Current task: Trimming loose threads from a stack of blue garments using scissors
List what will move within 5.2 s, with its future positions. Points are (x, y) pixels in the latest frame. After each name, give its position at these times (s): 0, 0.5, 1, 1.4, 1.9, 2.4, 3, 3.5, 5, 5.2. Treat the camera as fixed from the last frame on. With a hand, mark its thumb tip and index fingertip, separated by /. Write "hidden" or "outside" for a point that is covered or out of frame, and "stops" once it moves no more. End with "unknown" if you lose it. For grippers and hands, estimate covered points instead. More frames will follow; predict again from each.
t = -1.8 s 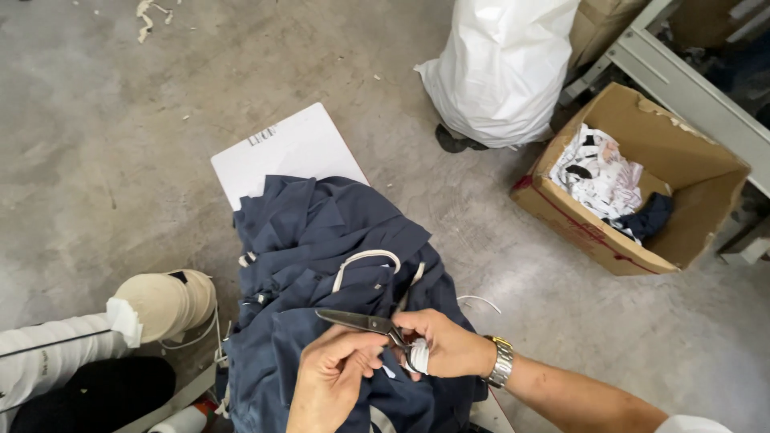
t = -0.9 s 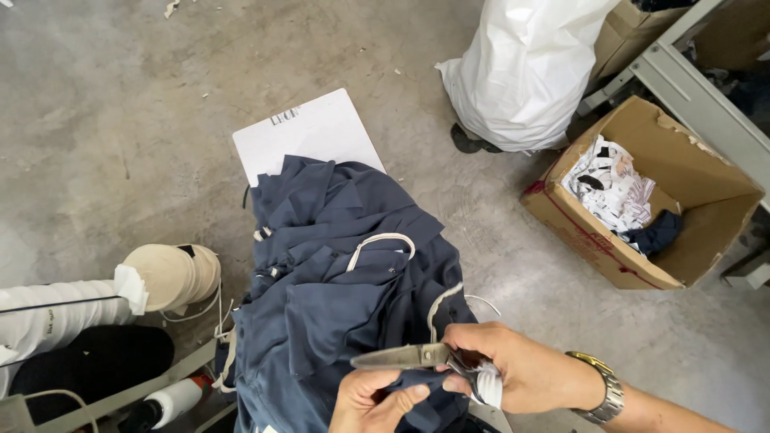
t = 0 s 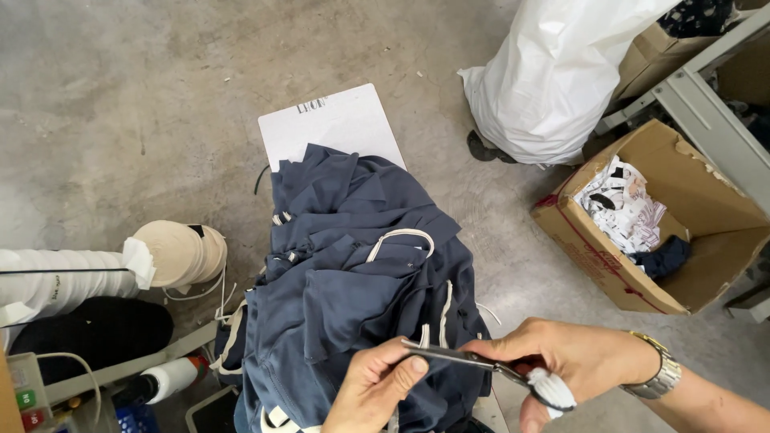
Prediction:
metal scissors with white-wrapped handle: (487, 363) (466, 359) (467, 363) (472, 350) (511, 370) (497, 375) (481, 371) (545, 284) (492, 339) (479, 342)
blue garment with cream trim: (427, 387) (421, 388) (426, 387) (429, 387) (420, 382) (424, 393) (427, 392) (371, 336) hidden hidden
blue garment with cream trim: hidden hidden hidden hidden hidden hidden hidden (466, 340) (471, 378) (464, 381)
left hand: (426, 362)/(441, 358) (424, 358)/(423, 356) (424, 359)/(430, 358) (428, 362)/(433, 357) (409, 347)/(400, 372) (420, 360)/(427, 366) (430, 363)/(432, 375) (339, 333)/(342, 335) (461, 372)/(489, 361) (447, 359)/(466, 355)
right hand: outside/(453, 358) outside/(433, 342) outside/(440, 350) (484, 421)/(449, 331) (543, 428)/(472, 355) outside/(452, 369) (498, 430)/(446, 359) (520, 300)/(519, 270) (485, 385)/(484, 360) (481, 398)/(483, 370)

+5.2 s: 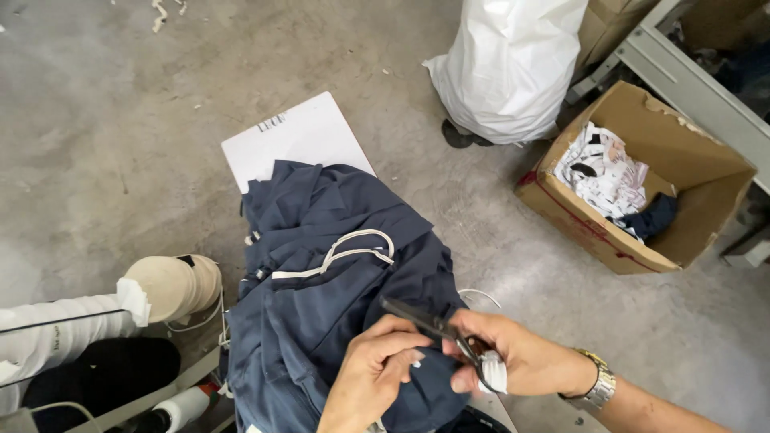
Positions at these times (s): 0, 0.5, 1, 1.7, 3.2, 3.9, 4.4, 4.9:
metal scissors with white-wrapped handle: (445, 330) (454, 274) (473, 292) (458, 306) (453, 365) (505, 277) (489, 315) (494, 296)
blue garment with cream trim: (431, 370) (430, 360) (441, 351) (427, 356) (415, 376) (389, 361) hidden hidden
left hand: (418, 351)/(435, 344) (410, 351)/(418, 339) (418, 363)/(424, 362) (405, 342)/(413, 317) (410, 359)/(415, 354) (371, 361)/(371, 350) (427, 340)/(435, 328) (422, 363)/(419, 344)
right hand: (450, 384)/(452, 356) (455, 309)/(451, 304) (469, 325)/(459, 314) (458, 349)/(460, 339) outside/(420, 345) (489, 307)/(484, 283) (473, 340)/(486, 329) (489, 326)/(493, 317)

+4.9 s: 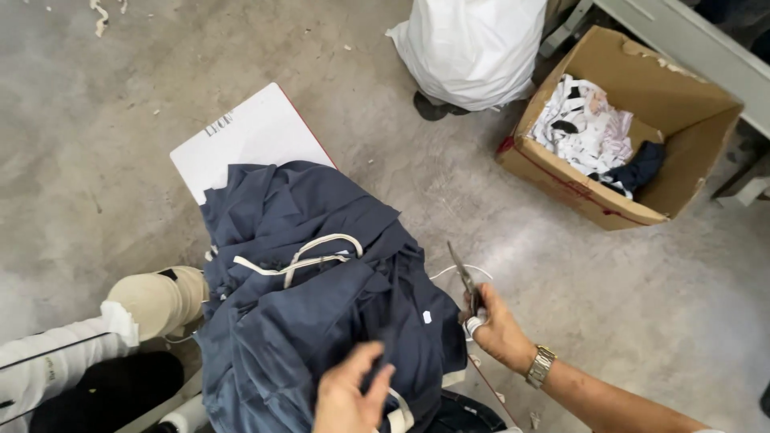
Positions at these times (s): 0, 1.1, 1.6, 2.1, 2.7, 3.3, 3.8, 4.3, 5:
metal scissors with white-wrapped handle: (467, 283) (461, 332) (420, 308) (427, 356) (417, 349) (434, 344) (417, 351) (427, 352) (466, 253)
blue garment with cream trim: (427, 334) (414, 367) (394, 373) (395, 373) (398, 374) (395, 376) (401, 378) (400, 383) (381, 364)
left hand: (389, 367)/(384, 348) (362, 369)/(354, 363) (382, 359)/(376, 359) (378, 354)/(382, 351) (385, 357)/(376, 369) (386, 352)/(390, 347) (393, 349)/(392, 344) (394, 351)/(391, 351) (407, 399)/(396, 364)
right hand: (464, 314)/(468, 305) (500, 358)/(477, 356) (414, 351)/(414, 320) (460, 424)/(403, 351) (449, 411)/(399, 357) (459, 402)/(412, 335) (442, 419)/(393, 349) (455, 419)/(401, 349) (451, 286)/(450, 263)

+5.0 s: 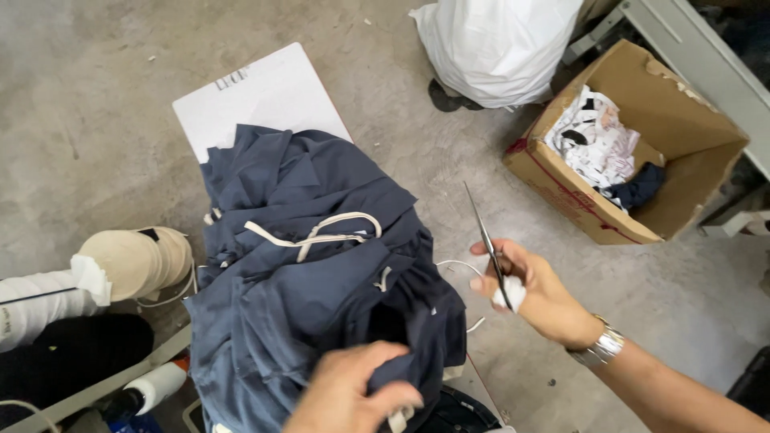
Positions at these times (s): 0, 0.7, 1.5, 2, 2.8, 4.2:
metal scissors with white-wrapped handle: (491, 249) (463, 294) (379, 284) (476, 280) (479, 353) (466, 347)
blue garment with cream trim: hidden (427, 324) (379, 345) (412, 334) (405, 361) (398, 374)
left hand: (421, 395)/(409, 356) (419, 328)/(409, 310) (362, 328)/(365, 331) (403, 333)/(396, 292) (403, 331)/(410, 317) (400, 344)/(416, 351)
right hand: (473, 281)/(471, 257) (442, 324)/(452, 304) (382, 317)/(398, 313) (457, 318)/(467, 311) (514, 431)/(443, 333) outside/(432, 332)

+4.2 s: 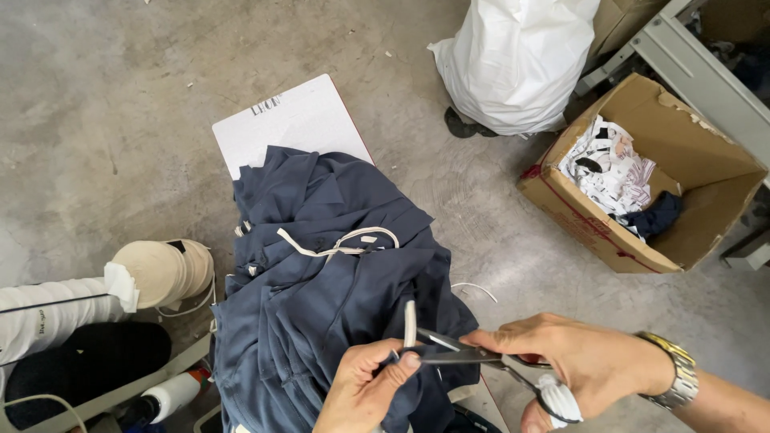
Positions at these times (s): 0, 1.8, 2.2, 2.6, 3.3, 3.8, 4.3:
metal scissors with white-wrapped handle: (484, 356) (517, 236) (480, 309) (483, 309) (416, 333) (433, 335) (403, 319)
blue garment with cream trim: (415, 387) hidden (376, 309) hidden hidden hidden hidden
blue garment with cream trim: hidden hidden (442, 354) (441, 343) (395, 363) (418, 376) (383, 369)
right hand: outside/(451, 343) (491, 281)/(493, 263) (464, 338)/(474, 325) (463, 342)/(468, 323) (413, 379)/(403, 358) (427, 374)/(439, 366) (403, 351)/(407, 337)

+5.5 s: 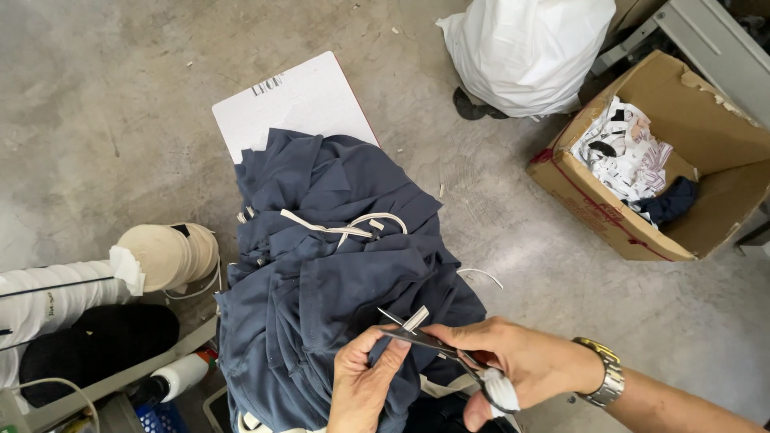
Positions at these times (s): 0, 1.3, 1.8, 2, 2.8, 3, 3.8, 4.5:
metal scissors with white-wrapped handle: (445, 349) (451, 335) (440, 338) (437, 335) (492, 289) (497, 289) (470, 276) (484, 278)
blue garment with cream trim: (403, 373) (416, 351) (420, 345) (417, 344) (417, 319) (417, 319) (417, 319) hidden
blue garment with cream trim: hidden hidden hidden hidden (465, 332) (463, 330) (433, 323) (448, 331)
left hand: (405, 337)/(413, 334) (393, 319)/(401, 314) (400, 318)/(407, 320) (396, 319)/(402, 321) (447, 317)/(439, 300) (435, 315)/(445, 268) (412, 306)/(417, 299) (425, 365)/(416, 371)
right hand: (471, 431)/(412, 332) (474, 404)/(427, 323) (454, 408)/(417, 319) (448, 403)/(424, 324) (480, 323)/(484, 304) (483, 322)/(486, 303) (466, 317)/(476, 300) (478, 311)/(456, 292)

